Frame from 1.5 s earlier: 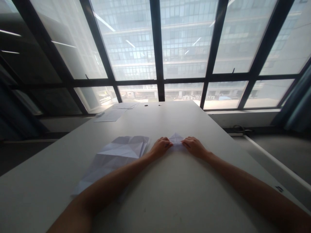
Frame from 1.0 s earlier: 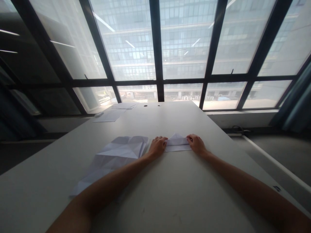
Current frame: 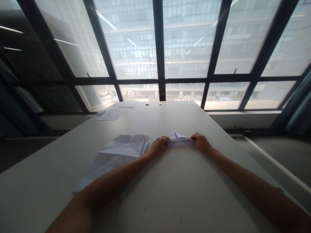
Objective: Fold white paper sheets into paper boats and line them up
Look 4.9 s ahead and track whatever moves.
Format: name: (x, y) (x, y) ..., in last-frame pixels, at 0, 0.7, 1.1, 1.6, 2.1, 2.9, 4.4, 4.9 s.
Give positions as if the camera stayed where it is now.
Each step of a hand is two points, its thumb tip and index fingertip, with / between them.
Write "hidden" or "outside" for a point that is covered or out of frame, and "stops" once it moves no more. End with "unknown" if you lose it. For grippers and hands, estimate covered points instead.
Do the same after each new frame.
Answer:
left hand: (167, 143)/(171, 140) (167, 143)/(170, 142) (166, 140)/(167, 137) (169, 143)/(170, 142) (167, 142)/(169, 138) (178, 152)/(181, 143) (177, 151)/(181, 142) (175, 148)/(177, 141)
right hand: (193, 140)/(190, 140) (192, 139)/(190, 140) (192, 139)/(191, 137) (188, 141)/(187, 138) (188, 139)/(187, 137) (182, 143)/(179, 135) (179, 149)/(176, 142) (183, 148)/(178, 141)

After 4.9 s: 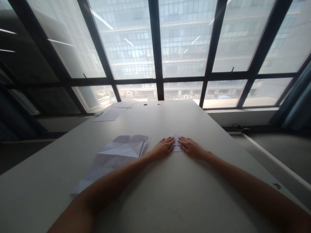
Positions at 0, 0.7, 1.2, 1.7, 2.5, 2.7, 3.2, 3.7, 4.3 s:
left hand: (174, 147)/(176, 140) (176, 150)/(176, 141) (171, 141)/(173, 140) (174, 150)/(175, 140) (178, 154)/(177, 141) (177, 154)/(177, 141) (177, 154)/(178, 141) (171, 146)/(167, 138) (171, 145)/(173, 139)
right hand: (182, 147)/(177, 140) (181, 147)/(178, 141) (184, 141)/(178, 141) (185, 147)/(177, 143) (178, 149)/(178, 140) (180, 146)/(182, 139) (173, 152)/(172, 141) (178, 146)/(183, 139) (180, 146)/(185, 140)

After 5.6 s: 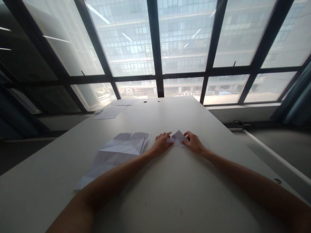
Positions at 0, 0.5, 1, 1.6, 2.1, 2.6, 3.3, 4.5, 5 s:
left hand: (172, 142)/(172, 133) (171, 138)/(171, 138) (170, 139)/(168, 136) (167, 132)/(167, 140) (171, 137)/(171, 138) (170, 139)/(172, 139) (170, 137)/(170, 136) (168, 135)/(169, 133) (171, 137)/(171, 137)
right hand: (183, 141)/(183, 137) (186, 134)/(184, 134) stops

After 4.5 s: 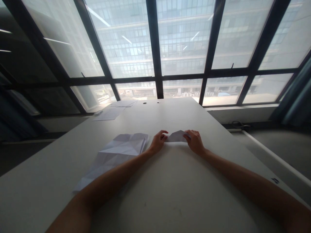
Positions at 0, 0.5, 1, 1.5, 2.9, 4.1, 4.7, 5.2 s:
folded white paper sheet: (178, 137) (179, 136) (177, 136) (177, 138) (174, 132) (175, 130) (175, 131) (177, 134)
left hand: (167, 136)/(168, 134) (170, 138)/(171, 138) (170, 138)/(170, 141) (171, 139)/(172, 139) (166, 135)/(166, 135) (167, 134)/(167, 134) (167, 134)/(168, 135) (168, 136)/(168, 131)
right hand: (184, 135)/(183, 135) (184, 134)/(184, 134) (183, 136)/(183, 136) (182, 137)/(182, 137) (188, 133)/(189, 132) (190, 130)/(190, 132) (188, 131)/(188, 132) (191, 131)/(190, 130)

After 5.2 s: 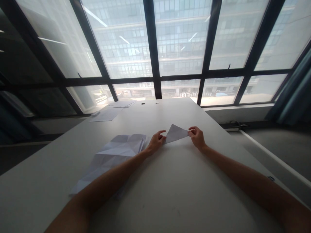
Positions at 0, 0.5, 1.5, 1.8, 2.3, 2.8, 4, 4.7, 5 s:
folded white paper sheet: (175, 134) (178, 141) (177, 142) (176, 142) stops
left hand: (167, 137)/(167, 131) (169, 147)/(175, 143) (173, 150)/(178, 141) (173, 151)/(176, 141) (174, 151)/(177, 141) (175, 156)/(179, 143) (175, 149)/(174, 139) (168, 139)/(170, 136) (167, 139)/(171, 139)
right hand: (189, 131)/(189, 130) (189, 136)/(188, 135) (180, 142)/(177, 141) (178, 144)/(175, 138) (185, 136)/(185, 129) (175, 146)/(178, 136) (178, 144)/(178, 139) (181, 138)/(181, 130) (182, 137)/(181, 128)

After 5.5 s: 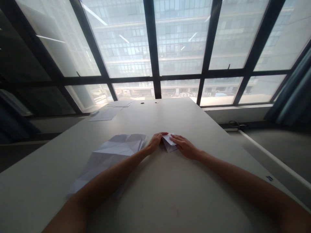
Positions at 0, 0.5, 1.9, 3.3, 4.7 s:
folded white paper sheet: (170, 142) (169, 141) (175, 144) (176, 144) (173, 143)
left hand: (162, 134)/(168, 134) (169, 139)/(168, 133) (175, 151)/(175, 139) (172, 143)/(174, 143) (174, 149)/(172, 137)
right hand: (177, 144)/(168, 138) (175, 144)/(170, 140) (179, 143)/(173, 138) (183, 141)/(177, 140) (175, 146)/(172, 138)

